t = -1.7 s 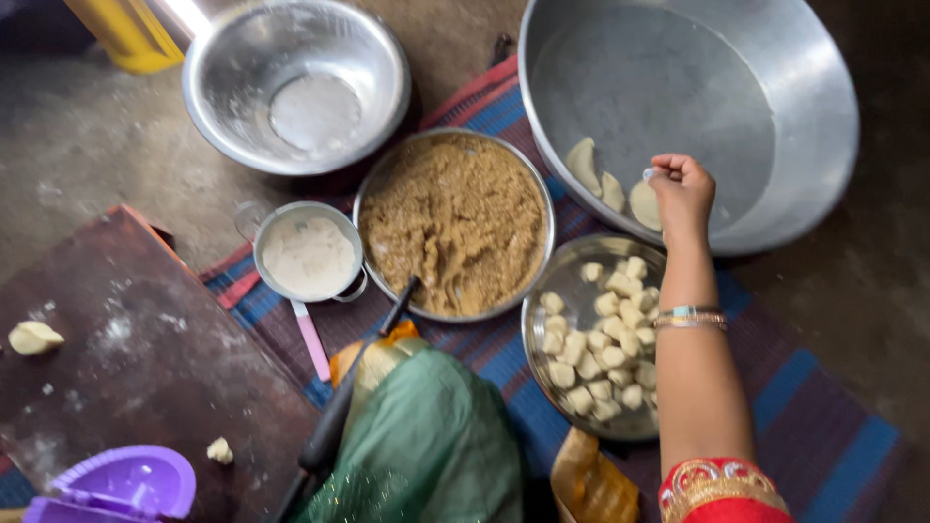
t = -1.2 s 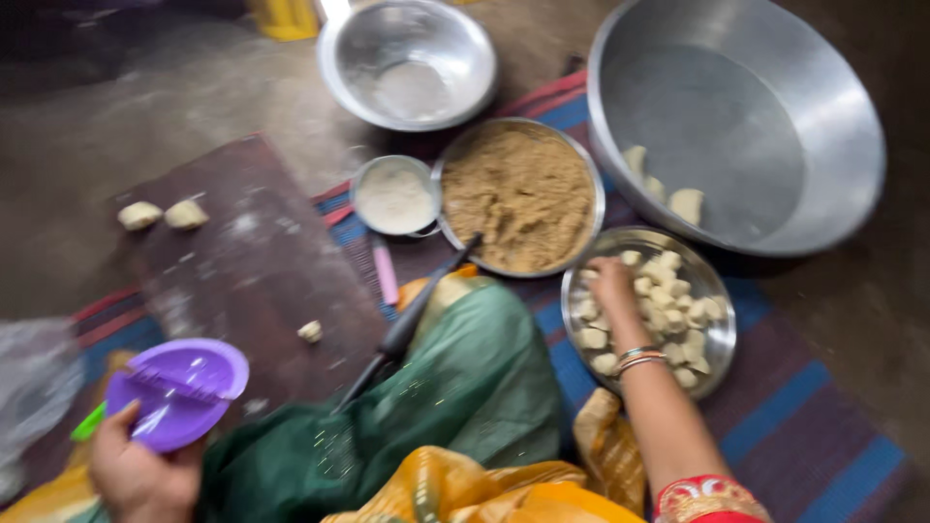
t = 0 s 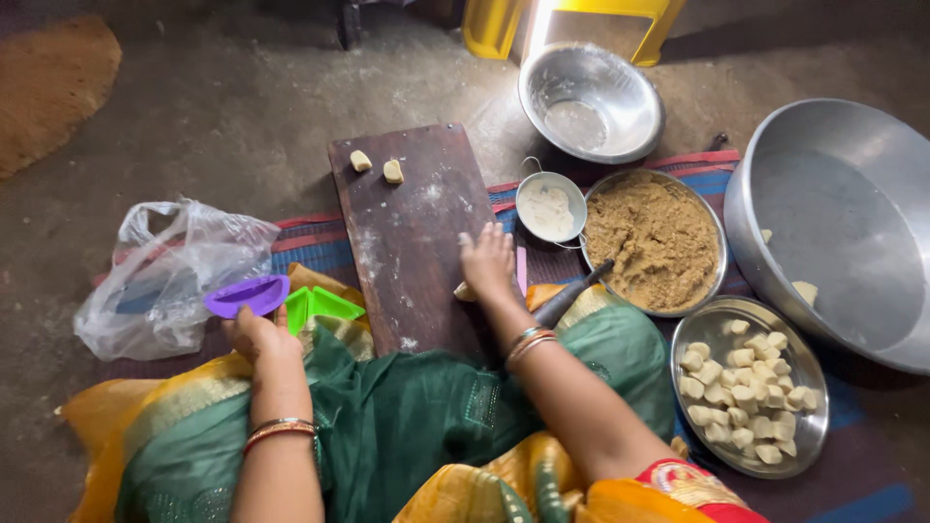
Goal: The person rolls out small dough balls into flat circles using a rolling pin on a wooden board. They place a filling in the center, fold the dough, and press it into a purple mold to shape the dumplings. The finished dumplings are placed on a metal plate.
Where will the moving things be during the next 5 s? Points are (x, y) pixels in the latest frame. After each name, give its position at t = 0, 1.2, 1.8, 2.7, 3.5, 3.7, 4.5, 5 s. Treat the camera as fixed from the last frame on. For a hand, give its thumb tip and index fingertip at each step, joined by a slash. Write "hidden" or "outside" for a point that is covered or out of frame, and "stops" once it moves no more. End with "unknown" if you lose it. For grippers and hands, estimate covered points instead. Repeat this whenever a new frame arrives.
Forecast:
purple dumpling mold: (247, 296) (252, 318) stops
dark rolling pin: (558, 304) (558, 304) (547, 331) (517, 373) (498, 332) (471, 338) (456, 291) (456, 297)
piece of dough: (465, 291) (484, 284) (560, 200) (557, 202) (471, 218) (429, 272) (442, 212) (442, 212)
left hand: (240, 305)/(233, 296) (300, 295)/(260, 280) (501, 371)/(490, 366) (470, 433)/(462, 407) (451, 371)/(439, 361) (427, 374)/(415, 367) (404, 293)/(372, 244) (400, 292)/(369, 244)
right hand: (463, 236)/(492, 222) (487, 280)/(484, 249) (557, 217)/(557, 212) (544, 219)/(553, 219) (474, 235)/(481, 223) (449, 281)/(441, 272) (509, 234)/(517, 227) (510, 237)/(522, 226)

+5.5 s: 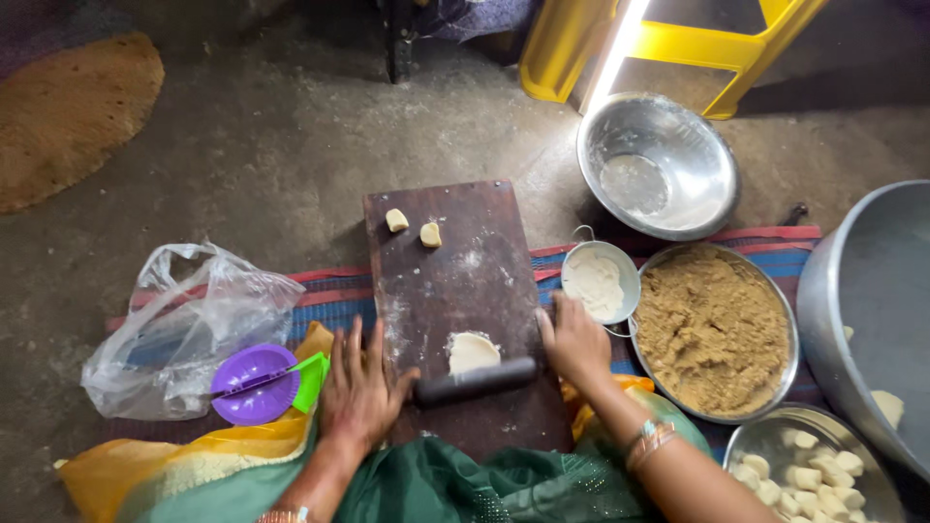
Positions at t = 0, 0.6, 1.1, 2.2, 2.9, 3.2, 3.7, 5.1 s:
dark rolling pin: (475, 382) (475, 335) (476, 301) (483, 376) (475, 304) (480, 371) (462, 366) (457, 387)
left hand: (417, 373)/(377, 318) (417, 297)/(384, 245) (416, 251)/(378, 198) (404, 363)/(383, 362) (390, 275)/(377, 289) (391, 359)/(379, 357) (399, 370)/(362, 328) (393, 421)/(380, 404)
right hand: (538, 313)/(555, 293) (540, 263)/(552, 253) (548, 231)/(560, 224) (546, 312)/(561, 298) (537, 260)/(557, 246) (538, 325)/(565, 292) (521, 331)/(546, 300) (509, 336)/(523, 337)

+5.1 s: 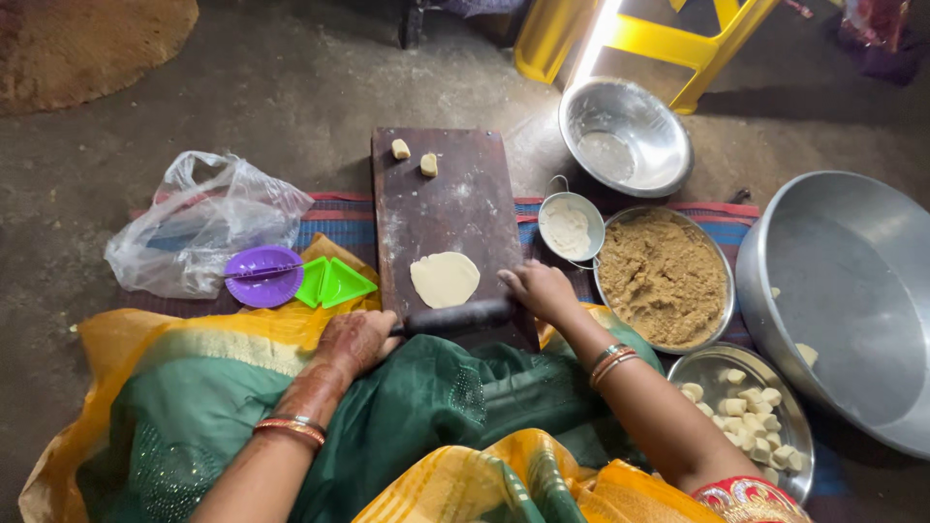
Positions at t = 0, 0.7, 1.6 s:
dark rolling pin: (458, 317) (470, 281) (438, 306)
left hand: (400, 338)/(389, 325) (415, 250)/(391, 219) (380, 329)/(360, 303)
right hand: (505, 278)/(516, 283) (537, 278)/(546, 291) (485, 263)/(509, 240)

